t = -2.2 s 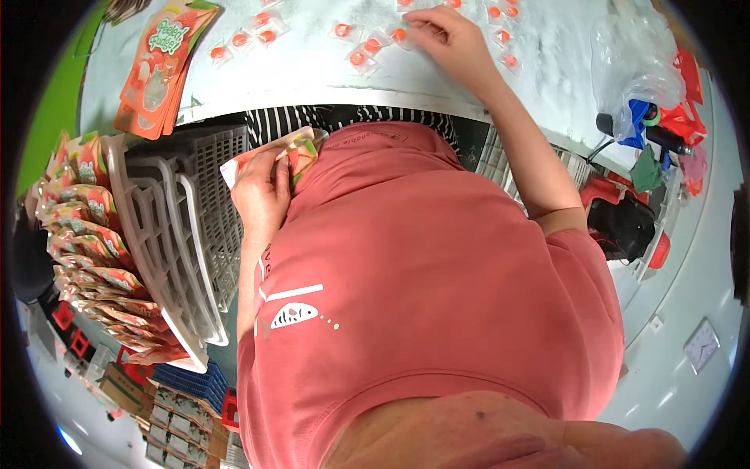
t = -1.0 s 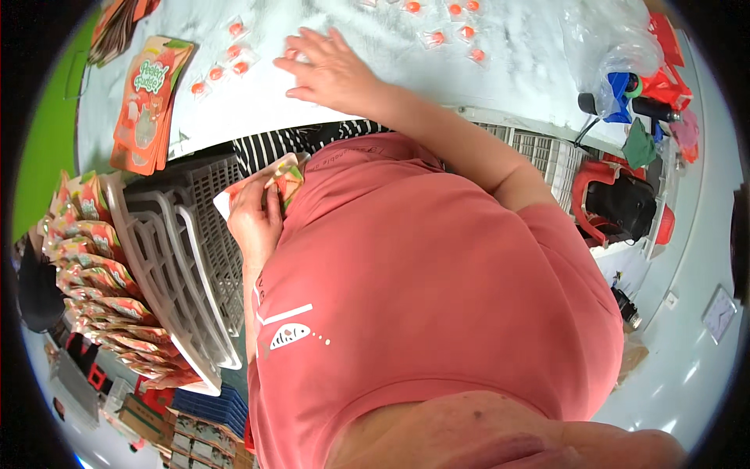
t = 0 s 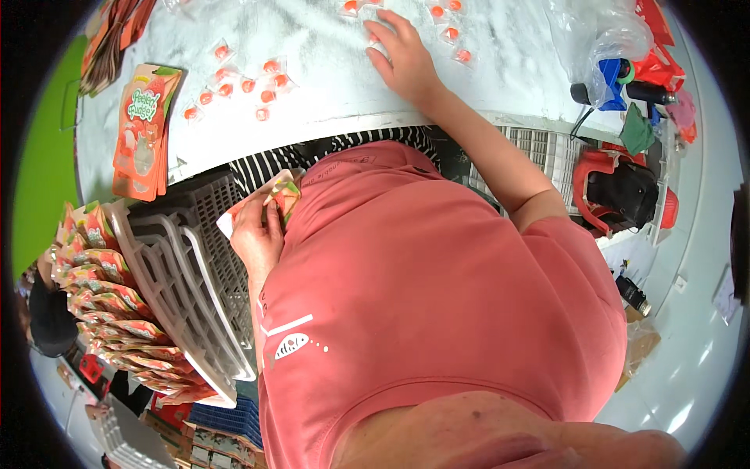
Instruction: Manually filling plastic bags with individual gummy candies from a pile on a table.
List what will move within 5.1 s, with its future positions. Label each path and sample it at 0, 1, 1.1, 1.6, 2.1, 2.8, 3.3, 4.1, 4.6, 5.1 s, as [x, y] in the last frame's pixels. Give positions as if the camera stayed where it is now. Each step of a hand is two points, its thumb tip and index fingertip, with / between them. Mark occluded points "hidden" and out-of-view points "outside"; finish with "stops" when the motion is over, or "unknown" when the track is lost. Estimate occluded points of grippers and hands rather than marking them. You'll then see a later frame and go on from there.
orange Peeled Fudge pouch: [270, 199] [269, 199] [270, 196] [270, 196] [270, 196] [269, 203] [268, 204] [206, 175] [210, 132] [222, 120]
left hand: [271, 202]/[267, 196] [267, 199]/[264, 188] [269, 197]/[265, 187] [267, 196]/[262, 183] [268, 196]/[263, 186] [269, 203]/[266, 196] [265, 203]/[263, 196] [194, 188]/[185, 179] [197, 133]/[188, 122] [205, 120]/[198, 108]
right hand: [376, 46]/[375, 16] [437, 16]/[441, 1] [443, 17]/[445, 6] [480, 39]/[476, 26] [411, 50]/[404, 29] [297, 106]/[281, 43] [297, 99]/[272, 50] [296, 73]/[282, 71] [218, 81]/[223, 76] [216, 73]/[228, 63]

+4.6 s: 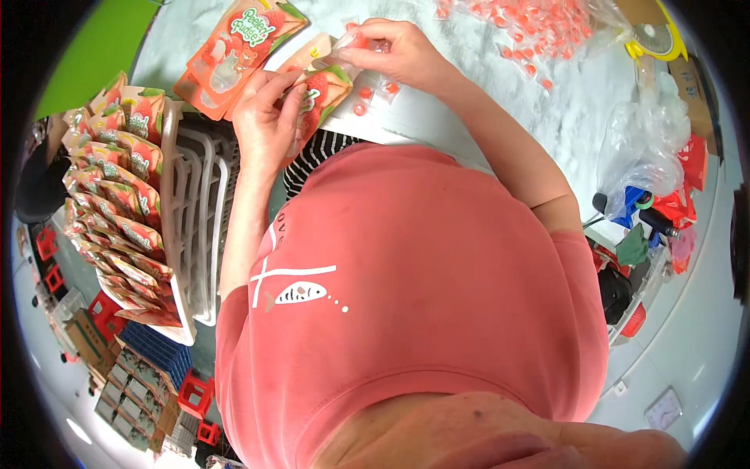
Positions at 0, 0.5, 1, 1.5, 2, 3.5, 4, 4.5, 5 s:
orange Peeled Fudge pouch: [314, 94] [329, 90] [331, 91] [337, 92] [328, 95] [233, 126] [243, 121] [250, 121] [251, 121]
left hand: [302, 88]/[300, 74] [314, 81]/[313, 67] [322, 80]/[320, 68] [325, 80]/[322, 66] [313, 84]/[310, 72] [220, 138]/[211, 130] [230, 134]/[221, 124] [236, 132]/[228, 122] [236, 130]/[230, 119]
right hand: [346, 56]/[350, 53] [342, 45]/[352, 41] [339, 17]/[352, 21] [366, 10]/[351, 7] [351, 38]/[327, 7] [331, 108]/[310, 85] [339, 91]/[326, 42] [324, 85]/[303, 52] [318, 79]/[298, 53]

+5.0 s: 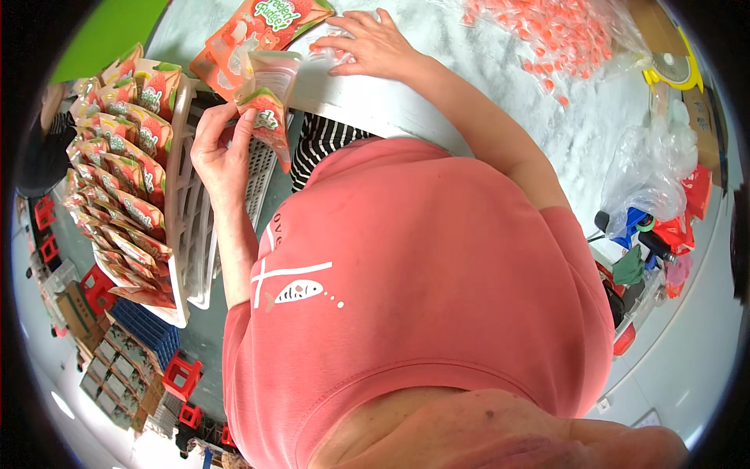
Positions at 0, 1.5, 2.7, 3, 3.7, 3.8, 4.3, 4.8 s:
orange Peeled Fudge pouch: [267, 106] [326, 79] [347, 75] [345, 76] [343, 79] [344, 77] [319, 61] [327, 63]
left hand: [251, 113]/[246, 102] [315, 63]/[309, 50] [338, 57]/[335, 45] [335, 60]/[332, 46] [336, 64]/[333, 47] [335, 65]/[332, 47] [290, 79]/[282, 59] [303, 75]/[294, 58]
right hand: [337, 71]/[320, 42] [343, 16]/[344, 19] outside [365, 0]/outside outside [368, 7]/outside [398, 26]/[397, 11] [403, 15]/[392, 7]

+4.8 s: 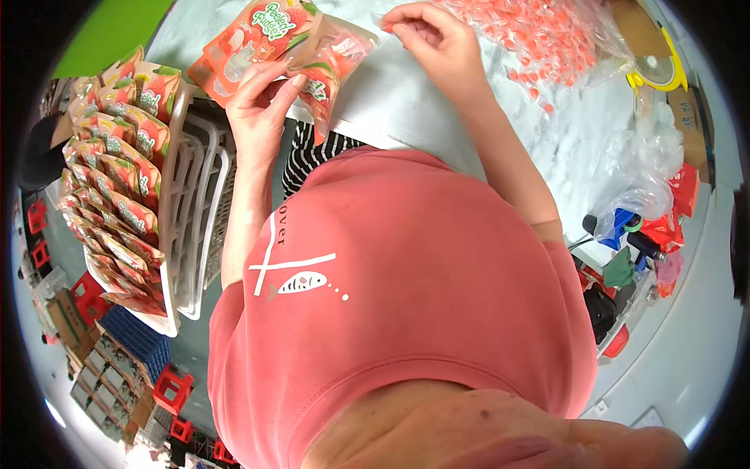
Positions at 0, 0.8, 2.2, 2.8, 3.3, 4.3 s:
orange Peeled Fudge pouch: [325, 70] [358, 88] [354, 96] [368, 115] [374, 116] [388, 68]
left hand: [301, 81]/[294, 64] [336, 70]/[345, 59] [307, 88]/[315, 69] [327, 80]/[330, 76] [368, 93]/[369, 90] [338, 81]/[344, 80]
right hand: [398, 27]/[389, 18] [388, 111]/[368, 95] [404, 111]/[401, 94] [416, 86]/[411, 67] [385, 97]/[407, 89] [441, 50]/[435, 45]

